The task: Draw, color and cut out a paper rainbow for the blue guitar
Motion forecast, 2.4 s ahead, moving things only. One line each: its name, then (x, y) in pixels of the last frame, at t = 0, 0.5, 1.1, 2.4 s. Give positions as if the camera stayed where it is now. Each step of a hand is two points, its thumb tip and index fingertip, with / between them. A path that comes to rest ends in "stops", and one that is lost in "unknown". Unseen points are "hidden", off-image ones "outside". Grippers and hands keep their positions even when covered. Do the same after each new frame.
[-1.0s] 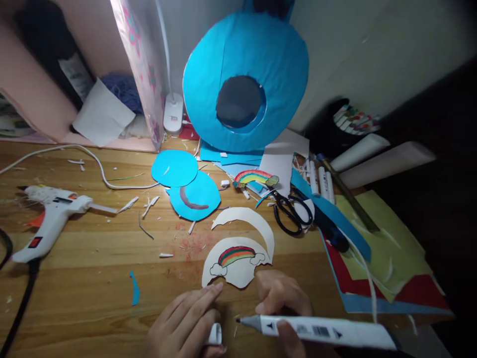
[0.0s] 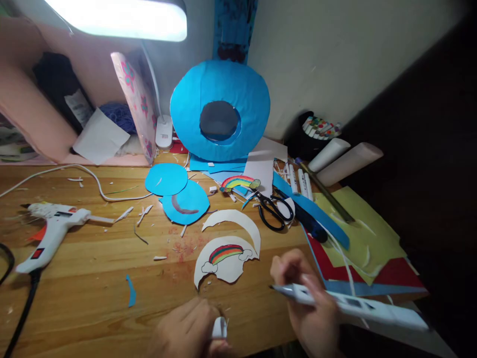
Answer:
white marker with dark end: (352, 306) (263, 282) (259, 287) (267, 290)
white cap of dark marker: (219, 328) (226, 305) stops
left hand: (233, 347)/(220, 329) (234, 306)/(224, 300) stops
right hand: (297, 268)/(283, 273) (225, 253)/(229, 254) (226, 255)/(229, 254) (233, 252)/(237, 254)

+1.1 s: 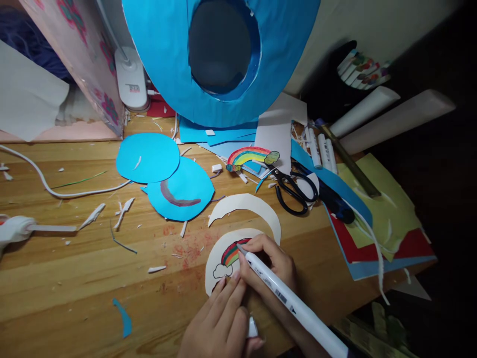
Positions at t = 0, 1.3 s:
right hand: (241, 256)/(246, 256) (250, 251)/(256, 253)

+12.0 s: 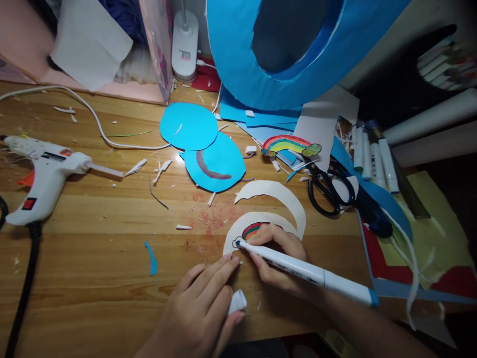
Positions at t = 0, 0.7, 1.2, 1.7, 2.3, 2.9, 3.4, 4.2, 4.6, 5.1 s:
white marker with blue end: (309, 272) (306, 275) (306, 273) (308, 271) (312, 271) (316, 274) (323, 274) (330, 278) (332, 282) (333, 284)
left hand: (236, 304)/(237, 294) (235, 300)/(241, 284) (233, 299)/(241, 280) (232, 299)/(240, 283) (232, 298)/(242, 280) (231, 298)/(241, 281) (231, 298)/(242, 282) (231, 296)/(241, 280) (230, 298)/(242, 280) (227, 298)/(241, 281)
right hand: (254, 253)/(254, 248) (253, 253)/(251, 252) (252, 253)/(251, 252) (255, 253)/(255, 253) (256, 252)/(257, 251) (256, 252)/(260, 249) (259, 252)/(264, 253) (262, 253)/(269, 257) (263, 256)/(270, 258) (265, 255)/(274, 259)

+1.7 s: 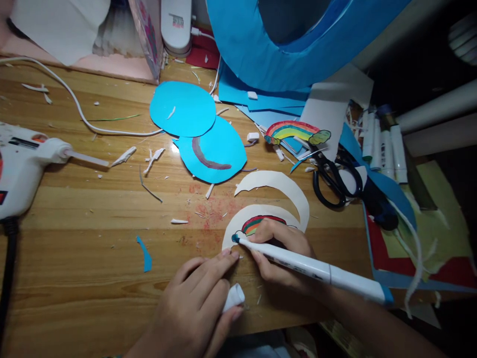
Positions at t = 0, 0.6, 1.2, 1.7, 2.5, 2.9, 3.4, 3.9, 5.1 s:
white marker with blue end: (313, 268) (317, 268) (321, 271) (328, 271) (337, 276) (338, 279) (339, 282) (341, 282) (344, 280)
right hand: (255, 248)/(255, 249) (256, 247)/(257, 246) (256, 247)/(260, 244) (259, 247)/(265, 248) (263, 248)/(270, 252) (263, 251)/(271, 254) (266, 250)/(275, 254) (265, 249)/(278, 254) (265, 244)/(283, 252)

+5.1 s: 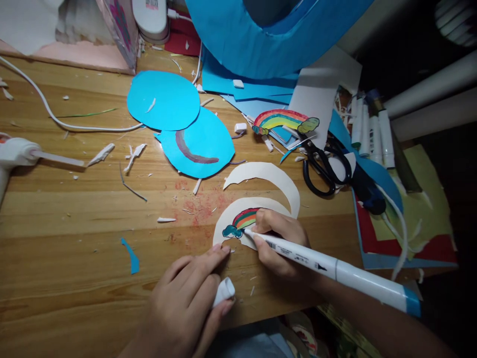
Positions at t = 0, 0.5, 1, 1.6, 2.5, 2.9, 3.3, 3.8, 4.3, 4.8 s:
white marker with blue end: (332, 267) (333, 265) (330, 266) (328, 268) (308, 274) (316, 274) (316, 275) (320, 274) (318, 270) (322, 270)
right hand: (255, 237)/(272, 245) (256, 239)/(274, 244) (256, 243)/(269, 248) (254, 244)/(263, 249) (240, 245)/(247, 251) (243, 244)/(252, 250) (245, 245)/(254, 250) (248, 244)/(258, 251) (247, 241)/(254, 248) (250, 241)/(260, 249)

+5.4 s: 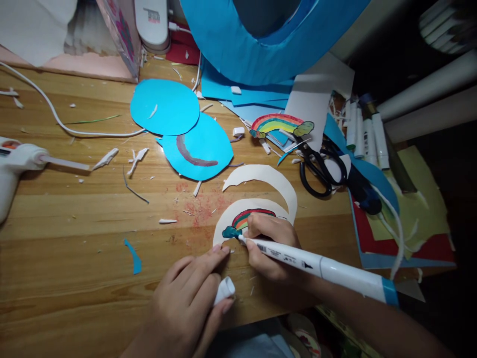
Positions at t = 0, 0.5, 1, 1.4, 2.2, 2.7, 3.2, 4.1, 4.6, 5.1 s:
white marker with blue end: (317, 266) (350, 264) (371, 262) (351, 245) (357, 257) (361, 273) (361, 274) (356, 268) (359, 263) (358, 263)
white cap of blue marker: (224, 290) (224, 290) (286, 284) (281, 281) stops
left hand: (218, 289)/(231, 271) (217, 290)/(230, 272) (289, 286)/(283, 270) (283, 280)/(280, 261) (283, 282)/(278, 265) (280, 282)/(278, 264) stops
right hand: (251, 243)/(261, 248) (266, 238)/(277, 245) (289, 227)/(300, 235) (285, 219)/(294, 235) (283, 221)/(297, 236) (284, 226)/(295, 241) stops

